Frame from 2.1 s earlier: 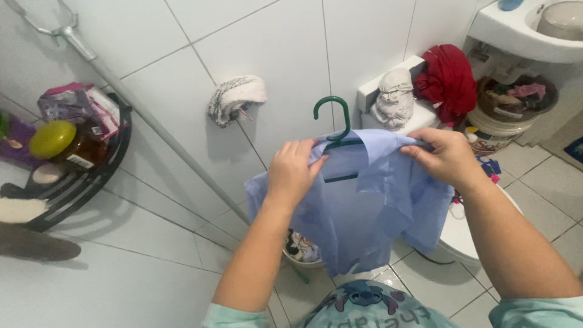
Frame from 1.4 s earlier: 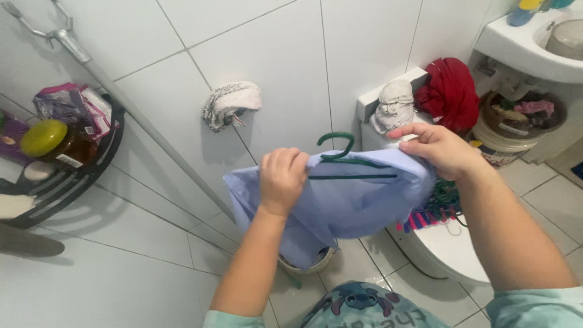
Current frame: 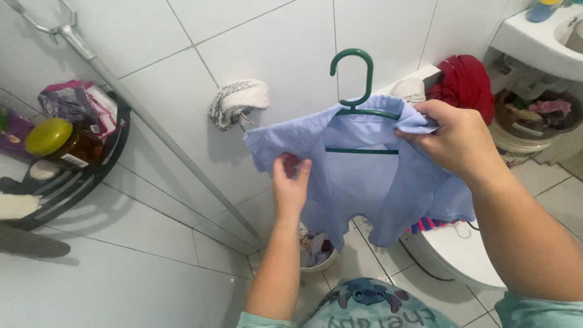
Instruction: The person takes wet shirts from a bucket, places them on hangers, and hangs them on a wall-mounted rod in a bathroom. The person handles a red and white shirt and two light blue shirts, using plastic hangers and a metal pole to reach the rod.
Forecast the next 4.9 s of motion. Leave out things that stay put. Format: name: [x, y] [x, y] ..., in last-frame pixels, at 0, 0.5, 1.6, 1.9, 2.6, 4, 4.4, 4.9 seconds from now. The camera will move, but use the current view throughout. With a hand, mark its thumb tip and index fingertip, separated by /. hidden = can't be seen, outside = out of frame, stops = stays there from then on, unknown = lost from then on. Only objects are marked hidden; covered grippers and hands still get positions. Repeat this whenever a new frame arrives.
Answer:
light blue collared shirt: [357, 173] [356, 165] [363, 168] [354, 158] [326, 162] [348, 193] [352, 201] [352, 207]
green plastic hanger: [357, 114] [363, 99] [366, 97] [365, 88] [323, 89] [355, 156] [356, 161] [358, 166]
left hand: [306, 161]/[294, 158] [345, 168]/[331, 179] [346, 183]/[357, 174] [351, 200]/[327, 175] [293, 146]/[304, 147] [348, 194]/[342, 154] [356, 192]/[343, 159] [358, 193]/[345, 164]
right hand: [400, 134]/[410, 115] [398, 117]/[412, 101] [409, 112]/[416, 95] [409, 106]/[414, 90] [412, 144]/[458, 99] [370, 192]/[373, 181] [371, 201]/[370, 195] [371, 193]/[371, 184]

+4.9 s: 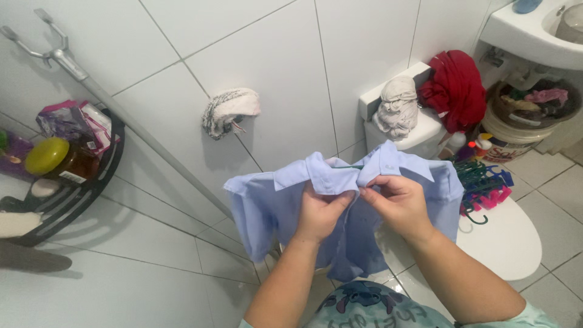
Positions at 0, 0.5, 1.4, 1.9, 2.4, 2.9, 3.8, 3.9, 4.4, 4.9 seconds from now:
light blue collared shirt: [346, 208] [327, 202] [339, 204] [347, 203] [350, 196] [352, 195] [232, 299] [210, 312] [185, 318] [216, 258]
green plastic hanger: [351, 167] [342, 162] [342, 168] [345, 144] [344, 141] [336, 141] [187, 292] [172, 301] [145, 297] [168, 168]
forked metal pole: [167, 161] [167, 161] [167, 161] [167, 161] [167, 161] [167, 161] [167, 161] [167, 161] [227, 144] [365, 165]
left hand: [350, 193]/[337, 165] [352, 187]/[346, 171] [318, 199]/[318, 173] [317, 214]/[315, 209] [275, 178]/[270, 168] [286, 183]/[268, 160] outside outside outside [129, 242]/[78, 256]
right hand: [365, 193]/[365, 184] [361, 186]/[360, 176] [398, 164]/[397, 147] [387, 162]/[391, 146] [404, 169]/[395, 136] [383, 143]/[385, 130] [227, 172]/[217, 150] [210, 174]/[206, 149] [258, 171]/[251, 164] [378, 269]/[365, 251]

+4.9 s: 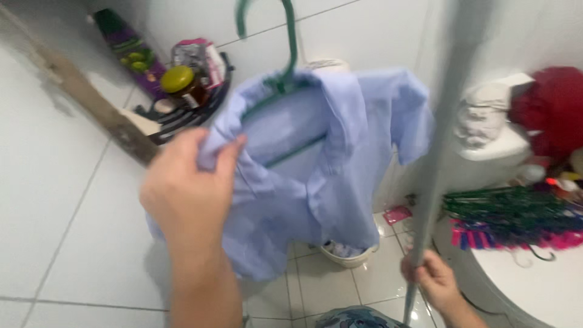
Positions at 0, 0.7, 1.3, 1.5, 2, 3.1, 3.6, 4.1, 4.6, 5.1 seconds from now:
light blue collared shirt: [296, 178] [414, 151] [440, 126] [465, 112] [389, 28] outside outside outside outside hidden
green plastic hanger: [284, 91] [413, 10] outside [384, 41] hidden hidden hidden hidden hidden hidden
forked metal pole: [442, 146] [422, 200] [427, 183] [426, 164] [463, 131] outside outside outside outside [378, 82]
left hand: [239, 141]/[205, 138] [335, 21]/[296, 40] outside outside [452, 263]/[438, 231] [361, 111]/[351, 62] [327, 125]/[311, 80] [332, 131]/[317, 86] [336, 138]/[332, 94] [410, 117]/[372, 61]
right hand: [418, 271]/[407, 250] [439, 287]/[433, 268] [430, 261]/[429, 244] [431, 250]/[433, 232] [467, 121]/[462, 99] [572, 66]/[578, 36] outside outside [573, 69]/[580, 40] [376, 243]/[374, 227]

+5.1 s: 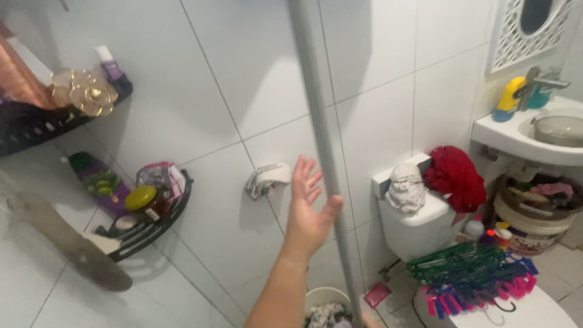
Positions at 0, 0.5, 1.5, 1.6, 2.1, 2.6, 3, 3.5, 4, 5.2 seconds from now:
forked metal pole: [326, 164] [243, 226] [233, 216] [236, 219] [235, 233] [202, 240] stops
pale blue wet garment: hidden hidden hidden hidden hidden hidden [335, 320] [335, 320] [335, 320] [326, 292]
left hand: [336, 199]/[302, 162] [260, 248]/[261, 247] [246, 240]/[251, 235] [248, 244]/[252, 238] [255, 256]/[241, 248] [320, 304]/[315, 292] outside/[323, 317] [327, 302]/[320, 299] [319, 296]/[313, 289] [311, 277]/[313, 269]
right hand: [360, 320]/[355, 301] [386, 327]/[378, 307] [368, 314]/[372, 303] [369, 317]/[372, 306] outside/[378, 320] [360, 313]/[360, 299] [353, 306]/[355, 289] [357, 306]/[356, 288] [354, 305]/[355, 288] [340, 323]/[334, 304]

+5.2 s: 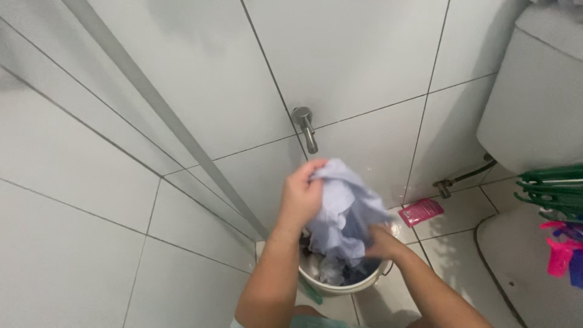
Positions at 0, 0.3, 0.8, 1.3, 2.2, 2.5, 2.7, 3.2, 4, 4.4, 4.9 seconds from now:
pale blue wet garment: [344, 210] [335, 206] [342, 214] [350, 200] outside outside outside [364, 103] [492, 22] [520, 37] hidden
left hand: [317, 179]/[324, 165] [293, 176]/[292, 163] [312, 196]/[321, 189] [327, 195]/[341, 191] [333, 22]/[347, 19] [324, 9]/[361, 17] [324, 61]/[355, 69] [311, 121]/[332, 138] [374, 69]/[390, 82] [389, 75]/[407, 88] [476, 4]/[474, 14]
right hand: [357, 256]/[351, 228] [345, 209]/[346, 196] [353, 230]/[342, 216] [361, 190]/[360, 190] [437, 35]/[436, 39] outside outside [418, 130]/[443, 69] outside outside unknown

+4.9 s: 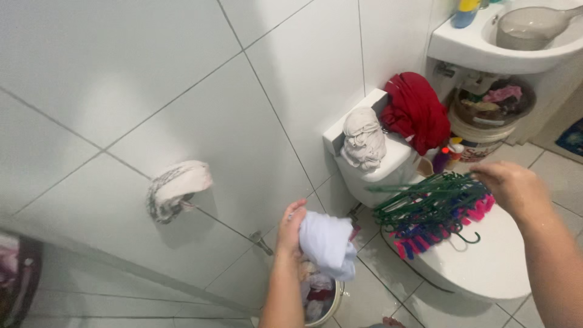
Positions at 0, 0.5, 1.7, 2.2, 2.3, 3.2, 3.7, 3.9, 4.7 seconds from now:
pale blue wet garment: [327, 243] [317, 291] [359, 264] [341, 305] [336, 317] [411, 293] [341, 303] [355, 285] [350, 287]
green plastic hanger: [428, 187] [341, 230] [399, 153] [379, 152] [376, 159] [559, 193] [387, 177] [388, 174] [428, 193]
left hand: [303, 210]/[306, 201] [293, 242]/[303, 238] [308, 251]/[303, 241] [273, 257]/[269, 241] [268, 236]/[264, 227] [288, 205]/[297, 201] [365, 272]/[345, 225] [333, 256]/[322, 236] [311, 223]/[312, 220]
right hand: [477, 178]/[477, 169] [391, 241]/[400, 196] [400, 244]/[395, 235] [408, 229]/[408, 226] [403, 235]/[402, 223] [515, 289]/[518, 252] [370, 245]/[370, 237] [365, 229]/[366, 227] [448, 247]/[443, 237]

